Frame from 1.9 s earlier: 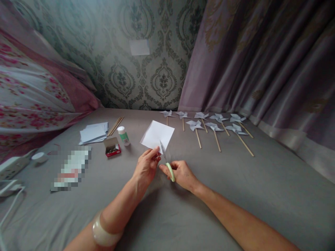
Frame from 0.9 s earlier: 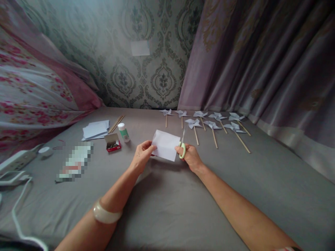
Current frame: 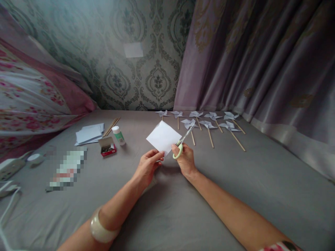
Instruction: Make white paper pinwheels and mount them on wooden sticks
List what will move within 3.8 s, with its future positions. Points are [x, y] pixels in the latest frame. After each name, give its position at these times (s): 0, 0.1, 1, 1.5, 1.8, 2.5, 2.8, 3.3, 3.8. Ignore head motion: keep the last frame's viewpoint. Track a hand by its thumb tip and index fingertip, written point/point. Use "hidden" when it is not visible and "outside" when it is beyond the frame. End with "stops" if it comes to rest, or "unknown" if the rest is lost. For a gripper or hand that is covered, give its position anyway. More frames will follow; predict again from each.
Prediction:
white paper square: [164, 138] [164, 139] [139, 127] [140, 128] [146, 131] stops
scissors with light green handles: [181, 142] [181, 143] [164, 156] [161, 163] stops
left hand: [166, 153]/[162, 155] [165, 152]/[161, 154] [146, 140]/[142, 143] [147, 141]/[142, 146] [151, 144]/[148, 148] [150, 145]/[148, 145] stops
right hand: [171, 145]/[177, 151] [171, 145]/[176, 152] [156, 162]/[161, 168] [152, 168]/[160, 177] [151, 169]/[162, 176] stops

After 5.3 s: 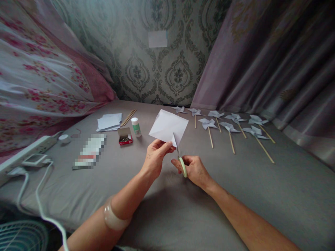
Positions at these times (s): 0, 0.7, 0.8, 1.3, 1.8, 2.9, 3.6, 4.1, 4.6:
white paper square: [169, 127] [168, 127] [169, 127] [168, 127] [165, 124] [182, 138] [187, 133] [188, 123] [181, 117]
scissors with light green handles: [180, 158] [180, 157] [180, 157] [180, 157] [192, 146] [202, 143] [206, 141] [211, 139] [190, 148]
left hand: [174, 143]/[172, 144] [174, 143]/[172, 143] [174, 143]/[172, 143] [175, 143]/[172, 144] [163, 139]/[159, 142] [174, 142]/[172, 143] [183, 144]/[179, 146] [190, 135]/[184, 137] [185, 127]/[178, 130]
right hand: [171, 162]/[180, 171] [170, 162]/[180, 171] [171, 162]/[180, 171] [171, 161]/[181, 171] [182, 149]/[182, 153] [192, 145]/[196, 152] [196, 141]/[198, 148] [203, 134]/[200, 143] [184, 146]/[182, 160]

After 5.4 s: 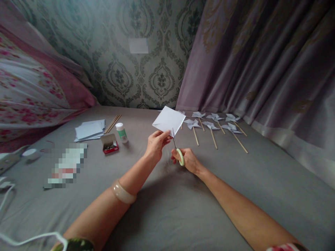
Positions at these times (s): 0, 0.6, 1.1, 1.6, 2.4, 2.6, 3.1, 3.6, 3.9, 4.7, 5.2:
white paper square: [169, 121] [168, 121] [168, 119] [168, 118] [171, 120] [171, 120] [171, 120] [171, 120] [170, 120] [163, 120] [168, 129]
scissors with light green handles: [177, 149] [177, 149] [177, 148] [177, 148] [178, 147] [178, 147] [178, 147] [178, 147] [178, 147] [185, 143] [194, 138]
left hand: [172, 132]/[169, 134] [172, 131]/[168, 134] [172, 131]/[169, 133] [172, 130]/[168, 133] [175, 132]/[171, 135] [175, 131]/[172, 135] [175, 131]/[171, 135] [175, 131]/[171, 135] [175, 132]/[171, 135] [159, 130]/[157, 130] [163, 134]/[161, 134]
right hand: [171, 150]/[173, 161] [170, 150]/[175, 161] [168, 151]/[174, 160] [169, 150]/[175, 160] [169, 149]/[176, 159] [170, 149]/[176, 159] [170, 149]/[177, 159] [170, 149]/[177, 159] [170, 149]/[177, 159] [177, 144]/[179, 153] [185, 138]/[186, 143]

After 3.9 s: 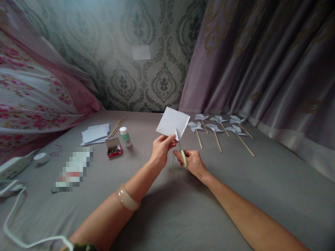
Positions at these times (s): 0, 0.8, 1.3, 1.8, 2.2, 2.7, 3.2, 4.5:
white paper square: [173, 123] [166, 123] [170, 132] [176, 138] [176, 140] [180, 133] [178, 132] [171, 124]
scissors with light green handles: [182, 151] [189, 146] [197, 142] [196, 142] [194, 144] [198, 141] [199, 140] [181, 152]
left hand: [178, 135]/[174, 139] [162, 133]/[160, 134] [166, 138]/[164, 137] [167, 139]/[166, 140] [168, 138]/[168, 138] [176, 141]/[172, 142] [178, 143]/[175, 146] [173, 136]/[170, 138]
right hand: [173, 153]/[180, 163] [180, 147]/[182, 156] [188, 141]/[189, 146] [186, 142]/[188, 148] [184, 144]/[188, 149] [189, 141]/[191, 146] [191, 139]/[192, 144] [174, 152]/[179, 164]

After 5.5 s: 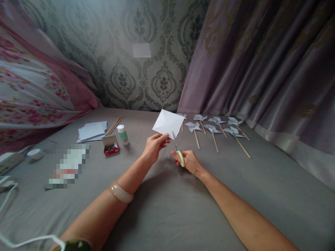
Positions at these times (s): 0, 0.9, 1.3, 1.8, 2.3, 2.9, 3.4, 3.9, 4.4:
white paper square: [169, 123] [168, 124] [167, 123] [171, 124] [172, 125] [172, 125] [172, 125] [165, 125] [187, 136]
scissors with light green handles: [178, 151] [178, 151] [179, 152] [179, 151] [180, 151] [180, 151] [180, 151] [182, 160] [185, 161]
left hand: [171, 134]/[168, 138] [171, 134]/[168, 137] [171, 134]/[168, 138] [173, 136]/[170, 140] [175, 137]/[172, 140] [174, 137]/[171, 140] [174, 137]/[171, 140] [169, 136]/[166, 139] [186, 149]/[183, 152]
right hand: [171, 152]/[176, 163] [170, 153]/[177, 163] [170, 153]/[178, 164] [171, 153]/[179, 162] [171, 152]/[179, 162] [171, 152]/[179, 162] [171, 152]/[179, 162] [176, 166]/[185, 171] [178, 161]/[186, 163]

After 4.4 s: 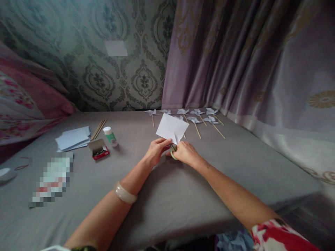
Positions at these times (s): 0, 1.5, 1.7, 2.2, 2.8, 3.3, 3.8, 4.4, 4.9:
white paper square: [172, 128] [161, 129] [160, 131] [162, 131] [164, 146] [166, 149] [169, 149] stops
scissors with light green handles: [173, 150] [216, 157] [220, 157] stops
green and white glue stick: [110, 137] [110, 137] [110, 137] [110, 137] [110, 137] [110, 137] [110, 137] [110, 138] [124, 134]
left hand: [173, 140]/[171, 143] [167, 138]/[163, 141] [166, 138]/[162, 141] [168, 140]/[163, 143] [156, 148]/[155, 148] [158, 153]/[159, 145] [141, 142]/[141, 143] [115, 136]/[107, 136] [128, 135]/[124, 131]
right hand: [168, 152]/[175, 153] [219, 160]/[221, 160] [224, 161]/[225, 162] [180, 138]/[180, 139] [171, 148]/[172, 151] [174, 150]/[175, 144] [177, 149]/[175, 146] [173, 151]/[173, 151] [172, 147]/[173, 151]

